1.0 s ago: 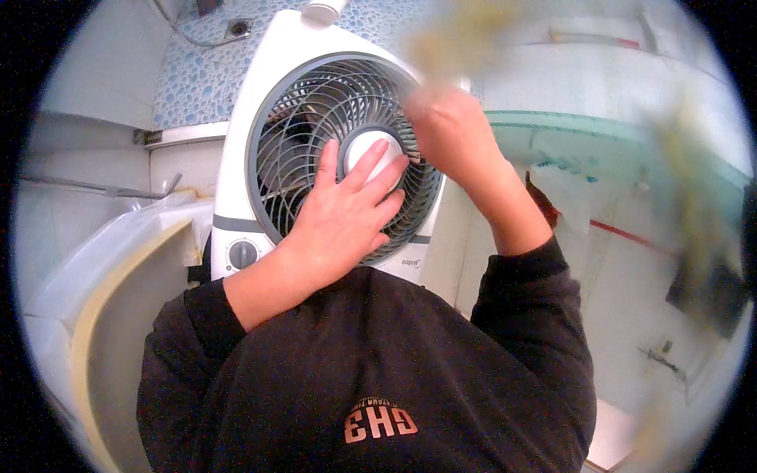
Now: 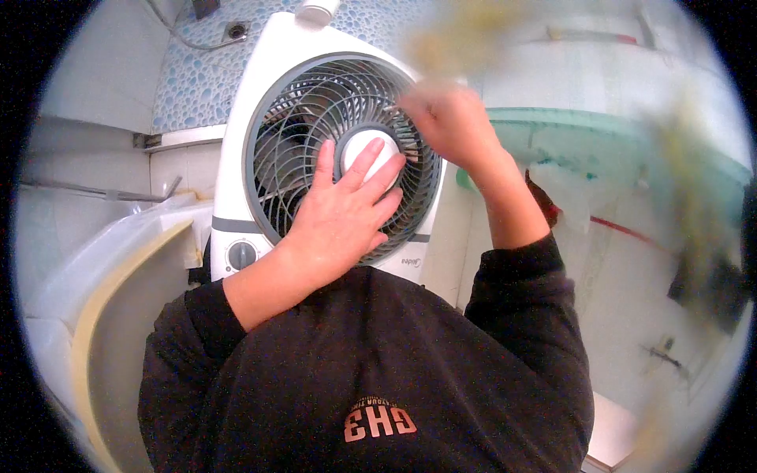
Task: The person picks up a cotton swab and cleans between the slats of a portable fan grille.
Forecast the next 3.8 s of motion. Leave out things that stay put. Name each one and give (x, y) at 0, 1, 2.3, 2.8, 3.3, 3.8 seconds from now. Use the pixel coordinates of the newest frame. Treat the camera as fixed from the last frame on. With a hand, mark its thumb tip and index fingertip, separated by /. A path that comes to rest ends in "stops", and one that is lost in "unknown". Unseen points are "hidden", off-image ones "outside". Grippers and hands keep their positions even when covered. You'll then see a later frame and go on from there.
cotton swab: (393, 109) (384, 115) (373, 108) (367, 118) (377, 111) (395, 110)
right hand: (409, 106)/(407, 103) (402, 110)/(396, 109) (391, 110)/(387, 104) (383, 111)/(380, 110) (393, 116)/(394, 111) (411, 107)/(406, 103)

